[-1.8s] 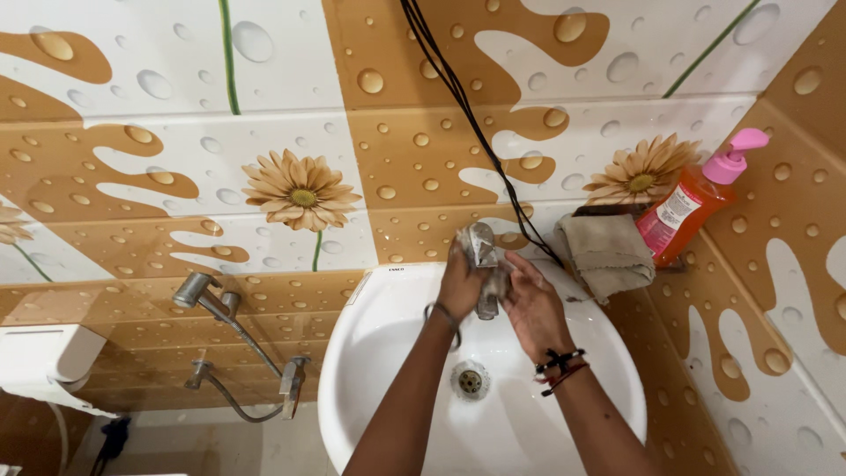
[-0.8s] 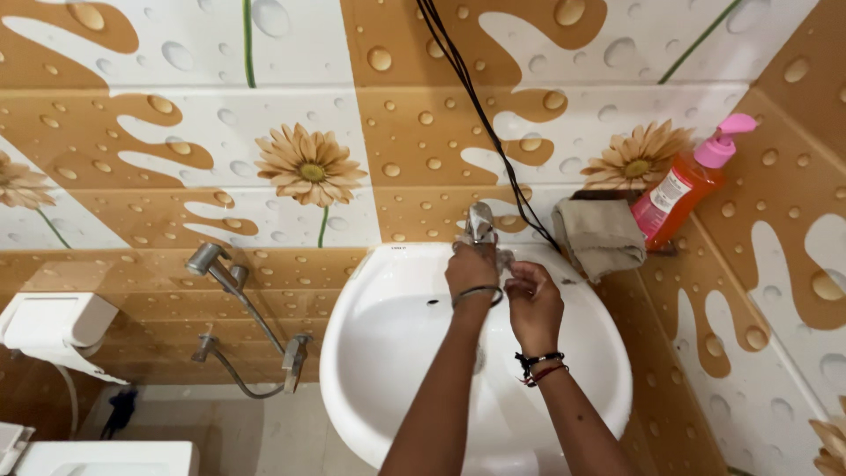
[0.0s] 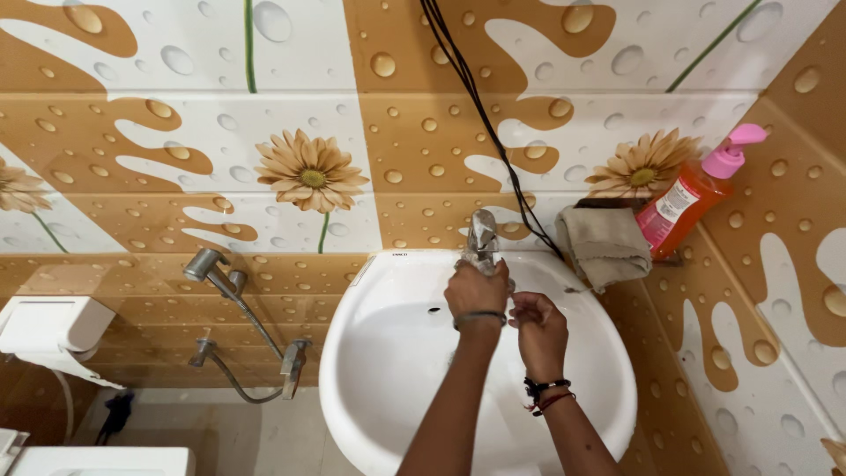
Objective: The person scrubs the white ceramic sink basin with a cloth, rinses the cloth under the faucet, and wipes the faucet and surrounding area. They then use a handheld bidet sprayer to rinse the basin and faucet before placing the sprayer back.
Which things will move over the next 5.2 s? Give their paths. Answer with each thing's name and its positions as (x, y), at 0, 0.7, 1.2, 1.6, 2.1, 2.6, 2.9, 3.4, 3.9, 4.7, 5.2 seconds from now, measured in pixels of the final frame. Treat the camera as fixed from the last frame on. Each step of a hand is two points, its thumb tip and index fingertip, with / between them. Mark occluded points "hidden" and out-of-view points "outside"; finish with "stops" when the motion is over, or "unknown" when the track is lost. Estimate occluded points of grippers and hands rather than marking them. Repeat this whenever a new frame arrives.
gray patterned scrubbing cloth: (494, 272) (479, 275) (492, 299) (490, 275) (501, 284) (486, 310) (463, 324) (421, 310) (415, 273) (404, 284) (404, 284)
left hand: (503, 264)/(474, 277) (498, 286)/(480, 295) (491, 270)/(494, 268) (492, 246)/(489, 256) (494, 255)/(475, 276) (474, 276)/(464, 303) (439, 293)/(439, 283) (360, 290)/(426, 303) (391, 296)/(378, 263) (228, 264)/(204, 255) (208, 259)/(204, 262)
right hand: (520, 314)/(514, 299) (522, 308)/(521, 290) (539, 323)/(532, 312) (537, 317)/(527, 311) (529, 323)/(519, 314) (507, 334)/(506, 311) (460, 343)/(460, 306) (417, 326)/(423, 297) (405, 290)/(413, 262) (327, 311)/(316, 297) (340, 325)/(330, 311)

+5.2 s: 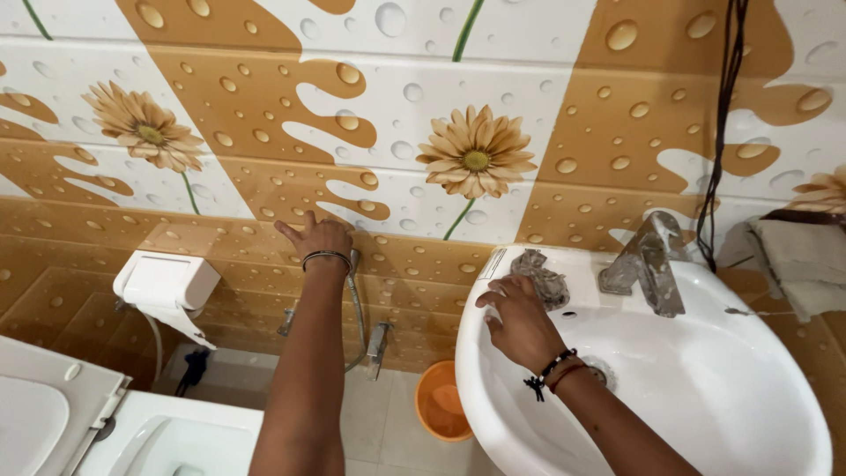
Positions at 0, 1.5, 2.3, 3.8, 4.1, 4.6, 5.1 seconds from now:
chrome handheld bidet sprayer: hidden (606, 278) (602, 270) (554, 270) (571, 264) (593, 303) (648, 343)
left hand: (340, 232)/(333, 235) (592, 327)/(600, 281) (589, 303)/(587, 251) (543, 305)/(538, 259) (559, 310)/(548, 258) (575, 346)/(571, 300) (592, 260)/(600, 277)
right hand: (492, 322)/(481, 305) (630, 297)/(635, 267) (664, 307)/(640, 293) (595, 280)/(608, 290) (574, 287)/(572, 281) (598, 297)/(582, 296) (660, 324)/(638, 359)

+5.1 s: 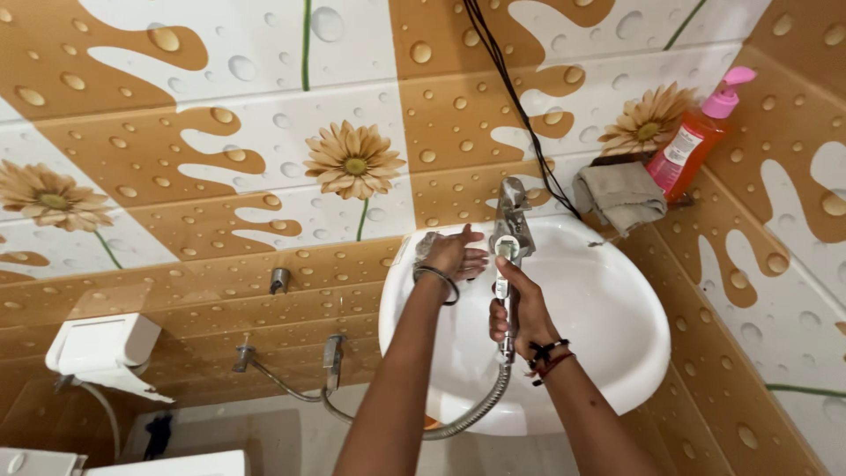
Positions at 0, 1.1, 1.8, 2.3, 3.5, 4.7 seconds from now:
chrome handheld bidet sprayer: (506, 275) (510, 286) (519, 285) (533, 276) (588, 221) (581, 256)
left hand: (469, 227)/(482, 239) (481, 207)/(502, 243) (475, 241)/(481, 233) (497, 241)/(492, 250) (521, 171)/(502, 197) (540, 209)/(536, 216)
right hand: (503, 257)/(501, 289) (508, 290)/(498, 280) (538, 277)/(510, 294) (553, 267)/(524, 285) (615, 204)/(576, 225) (602, 244)/(569, 263)

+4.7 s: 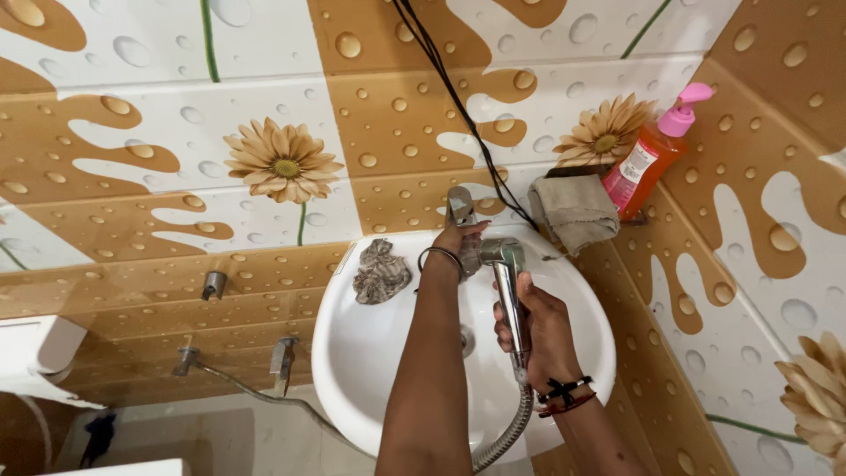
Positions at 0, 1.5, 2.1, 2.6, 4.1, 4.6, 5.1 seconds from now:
chrome handheld bidet sprayer: (508, 284) (510, 283) (504, 292) (467, 283) (441, 265) (457, 259) (489, 294)
left hand: (484, 221)/(479, 229) (455, 204)/(477, 234) (457, 244)/(468, 280) (488, 272)/(493, 277) (407, 225)/(448, 272) (445, 239)/(462, 268) (480, 286)/(475, 293)
right hand: (528, 274)/(496, 290) (531, 272)/(508, 292) (524, 289)/(499, 312) (507, 294)/(492, 290) (433, 211)/(428, 229) (530, 242)/(518, 246) (525, 285)/(506, 295)

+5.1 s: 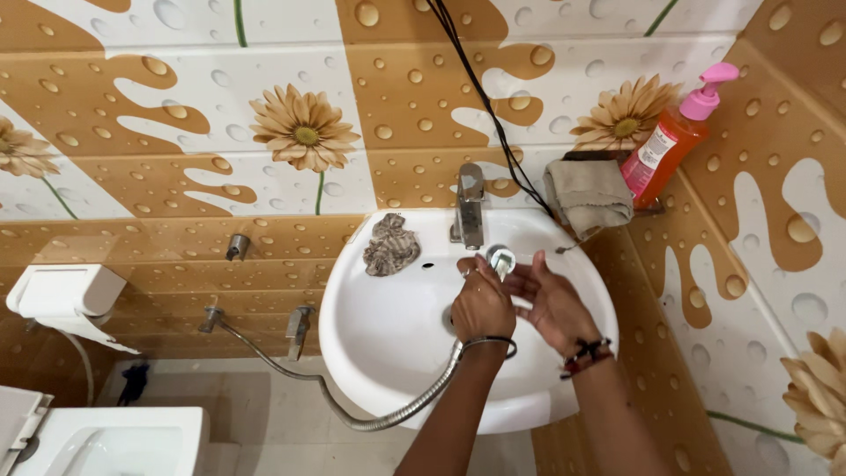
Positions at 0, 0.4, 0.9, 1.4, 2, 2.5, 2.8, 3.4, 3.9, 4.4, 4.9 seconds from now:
gray patterned scrubbing cloth: (391, 246) (391, 246) (391, 246) (391, 246) (423, 230) (415, 227) (388, 224) (377, 223) (439, 251) (409, 234) (408, 224)
chrome handheld bidet sprayer: (493, 270) (479, 279) (430, 262) (399, 262) (351, 236) (351, 220) (353, 222) (335, 221) (342, 230) (327, 239) (301, 251)
left hand: (485, 261)/(480, 269) (474, 277)/(460, 275) (400, 261)/(434, 272) (367, 267)/(411, 279) (316, 230)/(357, 257) (320, 209)/(356, 242) (326, 210)/(347, 241) (303, 207)/(332, 242) (317, 220)/(335, 248) (300, 225)/(323, 260) (271, 237)/(299, 271)
right hand: (533, 265)/(514, 275) (507, 302)/(501, 276) (513, 279)/(503, 267) (473, 281)/(463, 272) (422, 247)/(431, 227) (404, 247)/(404, 235) (370, 253)/(375, 252) (367, 251)/(366, 243) (451, 263)/(438, 242) (418, 247)/(403, 227) (374, 272)/(383, 238)

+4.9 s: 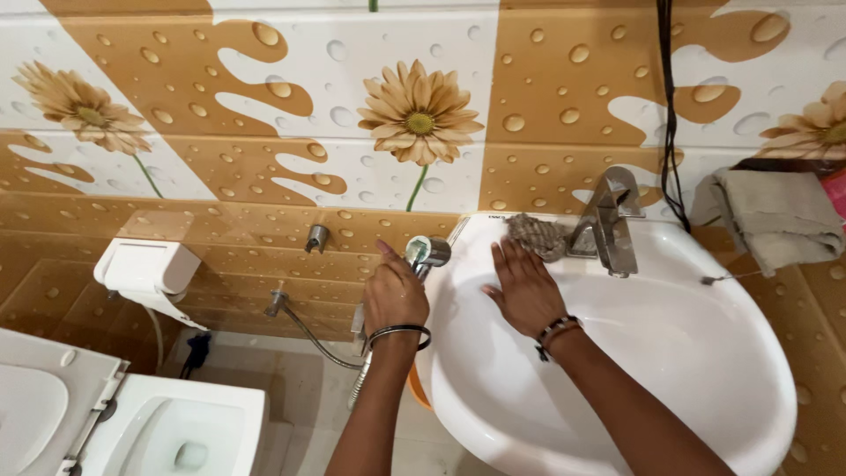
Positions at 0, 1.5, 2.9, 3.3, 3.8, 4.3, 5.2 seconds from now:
chrome handheld bidet sprayer: (420, 262) (405, 311) (496, 437) outside outside outside (825, 431)
left hand: (390, 244)/(413, 284) (372, 283)/(396, 328) (466, 417)/(474, 460) outside outside (637, 462)/outside (796, 400)/(783, 453)
right hand: (484, 287)/(496, 247) (425, 322)/(415, 299) (597, 445)/(611, 455) (537, 452)/(545, 445) (708, 454)/(705, 453) (741, 431)/(734, 433) (746, 388)/(776, 397)

